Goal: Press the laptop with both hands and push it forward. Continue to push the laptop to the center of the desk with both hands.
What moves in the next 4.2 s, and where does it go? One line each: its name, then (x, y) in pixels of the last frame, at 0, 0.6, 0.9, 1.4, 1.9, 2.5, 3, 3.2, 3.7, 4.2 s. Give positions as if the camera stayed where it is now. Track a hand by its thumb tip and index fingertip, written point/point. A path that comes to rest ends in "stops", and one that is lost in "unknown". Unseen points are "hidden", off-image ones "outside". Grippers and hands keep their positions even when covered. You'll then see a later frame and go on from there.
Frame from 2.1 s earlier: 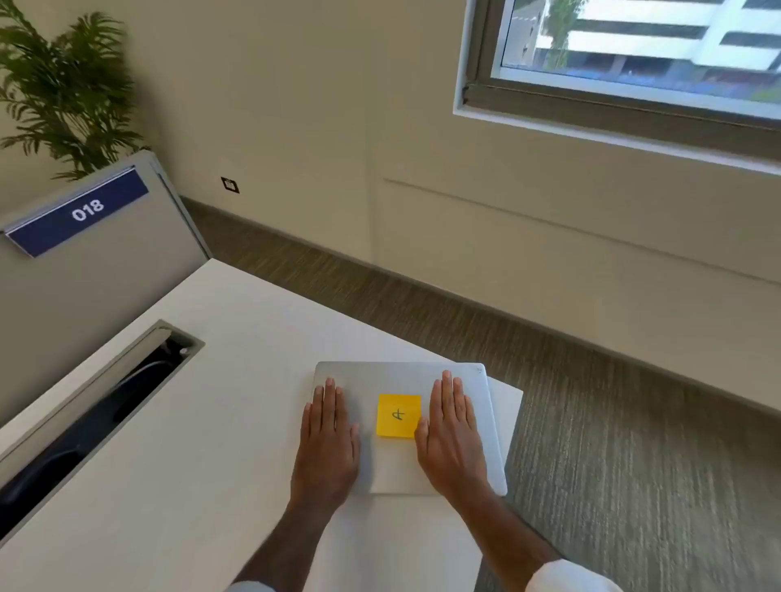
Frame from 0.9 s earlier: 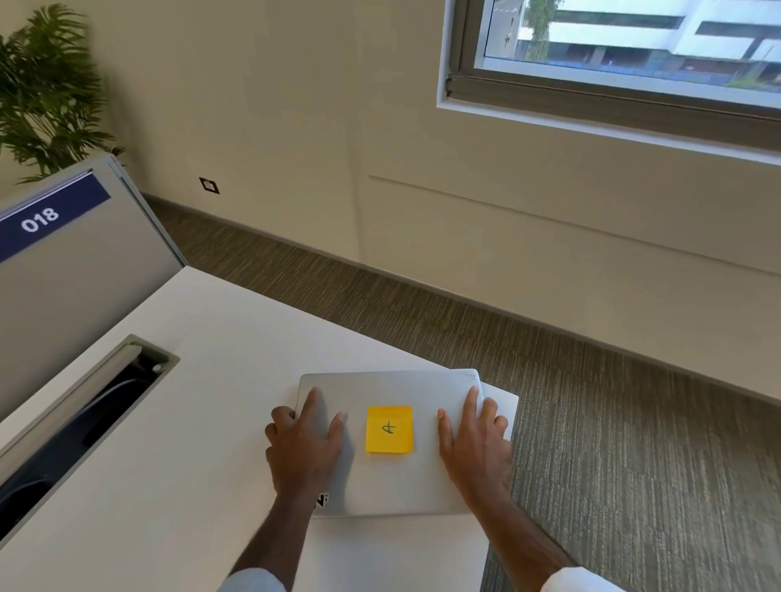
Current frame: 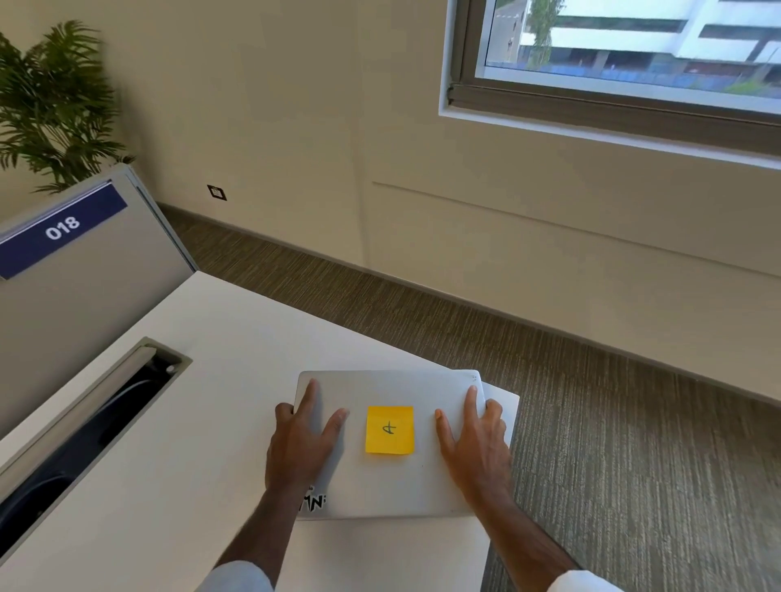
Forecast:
silver laptop with yellow sticky note: (389, 441) (346, 473) (309, 507) outside outside outside outside outside outside outside
left hand: (343, 409)/(311, 381) (290, 444)/(255, 415) (244, 483)/(205, 453) outside/(65, 563) outside outside outside outside outside outside
right hand: (440, 415)/(475, 392) (399, 440)/(435, 411) (363, 467)/(401, 432) (269, 546)/(318, 488) outside/(227, 557) outside outside outside outside outside

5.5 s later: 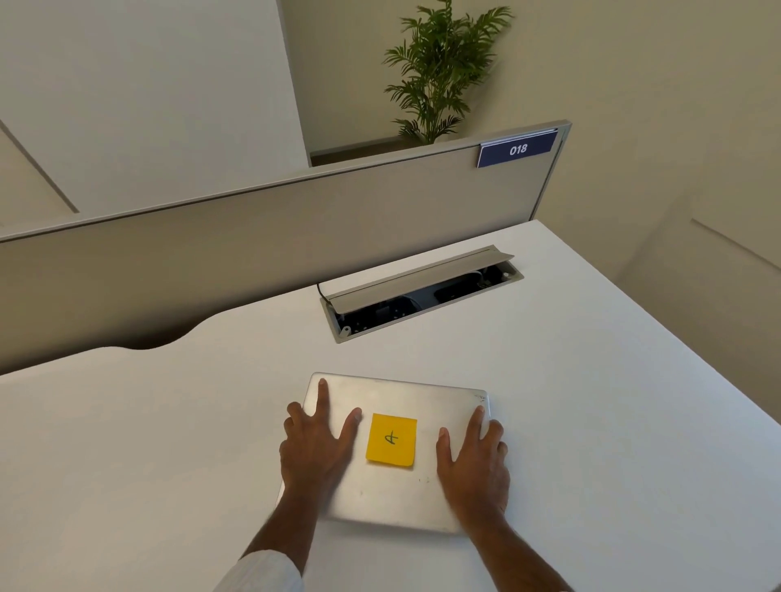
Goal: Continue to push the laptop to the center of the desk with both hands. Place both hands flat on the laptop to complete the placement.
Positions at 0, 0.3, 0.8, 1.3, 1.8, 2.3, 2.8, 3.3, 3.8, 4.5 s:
silver laptop with yellow sticky note: (392, 448) (371, 452) (338, 471) (338, 477) stops
left hand: (354, 409)/(316, 382) (321, 422)/(282, 401) (277, 461)/(234, 447) (279, 480)/(235, 465) (277, 482)/(233, 467) (276, 486)/(233, 471) (273, 488)/(236, 476) (273, 491)/(236, 484) (277, 484)/(245, 459) (304, 471)/(285, 441)
right hand: (444, 434)/(482, 415) (421, 426)/(453, 400) (383, 429)/(410, 397) (382, 435)/(409, 402) (381, 439)/(407, 406) (381, 442)/(407, 408) (382, 440)/(406, 409) (385, 440)/(407, 410) (375, 447)/(387, 403) (348, 456)/(350, 413)

